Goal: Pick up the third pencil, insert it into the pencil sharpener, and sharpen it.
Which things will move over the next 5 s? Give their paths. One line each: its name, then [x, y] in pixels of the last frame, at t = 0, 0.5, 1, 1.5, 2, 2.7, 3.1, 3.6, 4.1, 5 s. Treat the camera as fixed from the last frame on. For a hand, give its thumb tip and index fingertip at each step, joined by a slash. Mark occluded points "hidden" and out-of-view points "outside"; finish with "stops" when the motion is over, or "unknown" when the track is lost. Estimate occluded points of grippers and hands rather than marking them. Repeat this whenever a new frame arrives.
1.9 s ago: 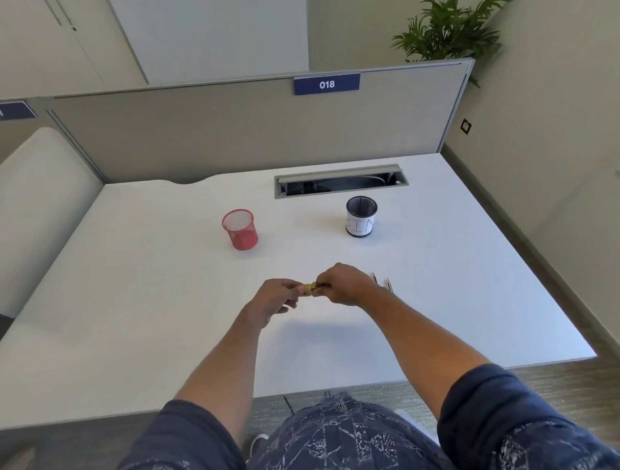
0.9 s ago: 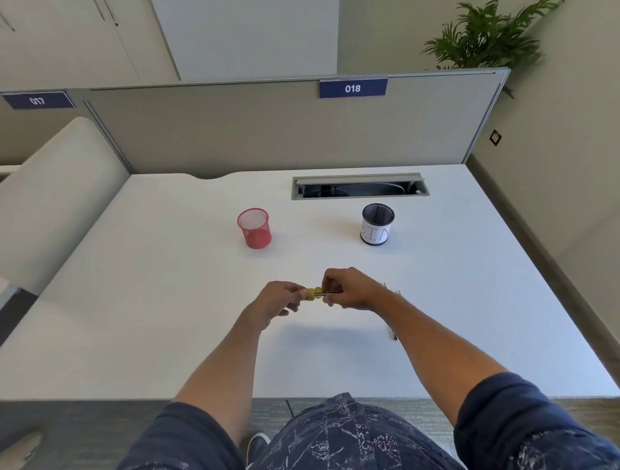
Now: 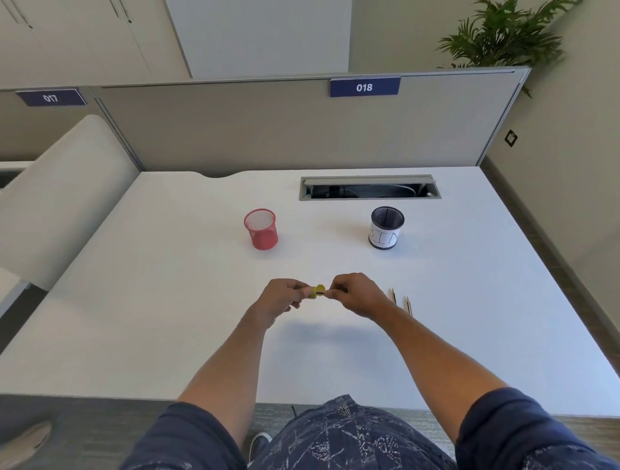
small yellow pencil sharpener: [315, 292] [315, 296] [315, 299] [314, 294] [313, 287] [312, 286] [305, 286] [307, 282] [308, 278] [306, 270]
striped wooden pencil: [327, 293] [329, 297] [328, 300] [330, 294] [332, 288] [333, 288] [316, 287] [318, 282] [319, 279] [321, 269]
left hand: [308, 292]/[310, 294] [308, 296]/[311, 299] [308, 299]/[311, 303] [307, 293]/[309, 296] [306, 286]/[308, 289] [306, 285]/[308, 289] [299, 285]/[301, 288] [301, 282]/[303, 284] [304, 277]/[306, 280] [301, 269]/[303, 273]
right hand: [328, 294]/[334, 300] [328, 296]/[334, 300] [326, 301]/[332, 300] [326, 297]/[331, 297] [324, 293]/[329, 287] [326, 291]/[331, 288] [316, 282]/[321, 292] [318, 275]/[324, 286] [319, 273]/[325, 286] [315, 271]/[319, 269]

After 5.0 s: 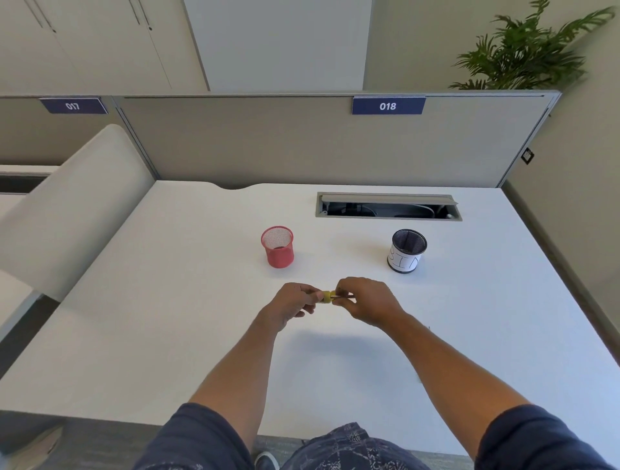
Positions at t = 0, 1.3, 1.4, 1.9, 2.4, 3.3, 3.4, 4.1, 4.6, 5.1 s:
small yellow pencil sharpener: [326, 297] [327, 305] [327, 307] [325, 307] [327, 310] [321, 307] [324, 313] [325, 304] stops
striped wooden pencil: [343, 297] [339, 307] [337, 309] [338, 307] [342, 311] [336, 306] [333, 316] [337, 303] [338, 297] [341, 303]
left hand: [321, 296]/[323, 300] [320, 304]/[321, 307] [320, 306]/[320, 309] [319, 305]/[320, 309] [321, 309]/[322, 312] [315, 307]/[318, 309] [318, 311]/[320, 314] [320, 304]/[321, 307] stops
right hand: [336, 299]/[340, 296] [340, 303]/[344, 315] [338, 305]/[342, 318] [336, 304]/[343, 315] [337, 315]/[344, 322] [334, 306]/[342, 312] [332, 312]/[338, 327] [332, 303]/[341, 315] [333, 297]/[336, 299] [336, 306]/[341, 306]

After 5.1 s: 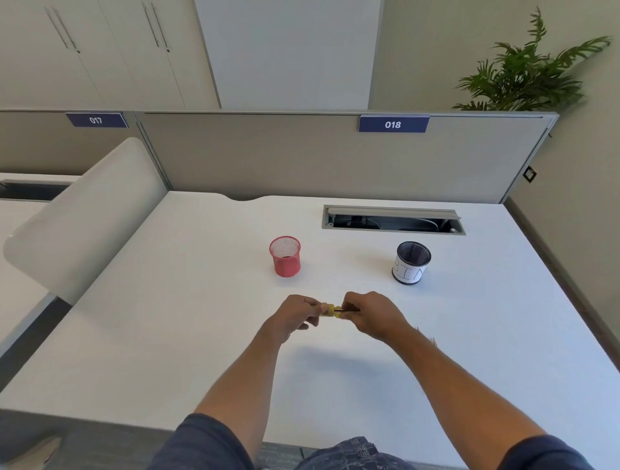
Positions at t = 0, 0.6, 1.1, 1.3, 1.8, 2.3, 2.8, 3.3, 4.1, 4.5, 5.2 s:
right hand: [343, 313]/[347, 313] [341, 309]/[349, 311] [342, 310]/[347, 311] [338, 314]/[344, 325] [341, 322]/[347, 330] [342, 313]/[350, 317] [346, 321]/[349, 323] [345, 320]/[350, 325] [342, 319]/[344, 321] [343, 316]/[349, 326] [343, 322]/[349, 320]

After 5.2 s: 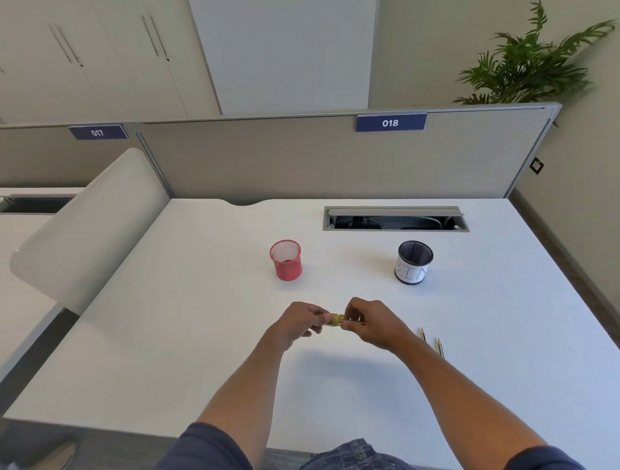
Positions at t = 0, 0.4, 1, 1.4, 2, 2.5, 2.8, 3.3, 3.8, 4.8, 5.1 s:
right hand: [344, 326]/[350, 323] [344, 324]/[349, 325] [346, 322]/[351, 330] [345, 330]/[351, 329] [345, 327]/[349, 330] [343, 332]/[345, 328] [345, 318]/[351, 325] [345, 323]/[351, 324] [344, 334]/[347, 329] [341, 321]/[346, 336] [343, 334]/[344, 328]

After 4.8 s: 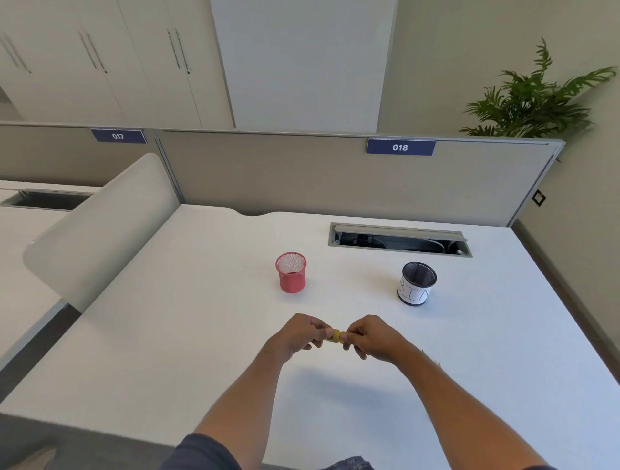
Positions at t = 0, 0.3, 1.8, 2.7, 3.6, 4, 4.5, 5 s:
small yellow pencil sharpener: [335, 336] [335, 336] [344, 343] [345, 332] [352, 344] [355, 341] stops
striped wooden pencil: [346, 338] [353, 341] [357, 346] [358, 333] [371, 349] [367, 341] [370, 342] [382, 336]
left hand: [330, 334]/[332, 336] [331, 334]/[333, 337] [339, 342]/[340, 344] [341, 330]/[342, 333] [349, 341]/[350, 344] [350, 338]/[352, 341] stops
right hand: [343, 336]/[348, 351] [345, 349]/[347, 343] [354, 351]/[359, 357] [356, 337]/[362, 341] [362, 355]/[367, 352] [363, 343]/[367, 351] [366, 344]/[368, 355] [376, 336]/[364, 331]

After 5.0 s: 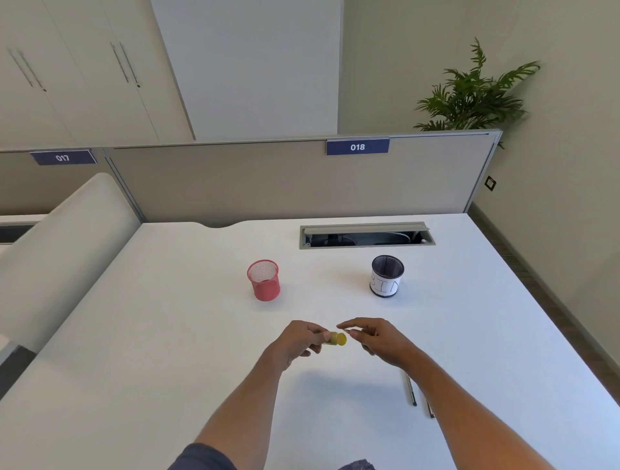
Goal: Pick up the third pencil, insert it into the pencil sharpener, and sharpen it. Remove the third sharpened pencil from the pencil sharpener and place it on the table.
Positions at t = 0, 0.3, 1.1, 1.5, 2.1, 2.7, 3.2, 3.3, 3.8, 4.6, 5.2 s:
small yellow pencil sharpener: [336, 339] [339, 337] [345, 334] [344, 331] [333, 340] [321, 342] [319, 344] [320, 344] [317, 343] [314, 335] [322, 332]
striped wooden pencil: [356, 331] [363, 331] [358, 329] [374, 325] [448, 364] [436, 369] [435, 372] [435, 372] [437, 383] [435, 378] [434, 375]
left hand: [330, 335]/[332, 339] [332, 334]/[334, 338] [341, 331]/[343, 336] [338, 330]/[340, 333] [325, 338]/[328, 342] [313, 340]/[315, 343] [311, 343]/[313, 345] [311, 342]/[314, 344] [308, 341]/[310, 344] [308, 338]/[310, 336] [314, 329]/[318, 336]
right hand: [351, 332]/[339, 329] [361, 329]/[348, 328] [353, 333]/[347, 330] [367, 327]/[362, 323] [451, 374]/[441, 377] [441, 382]/[438, 386] [441, 382]/[436, 383] [437, 378]/[435, 381] [433, 369]/[440, 374] [409, 346]/[409, 347] [339, 331]/[333, 331]

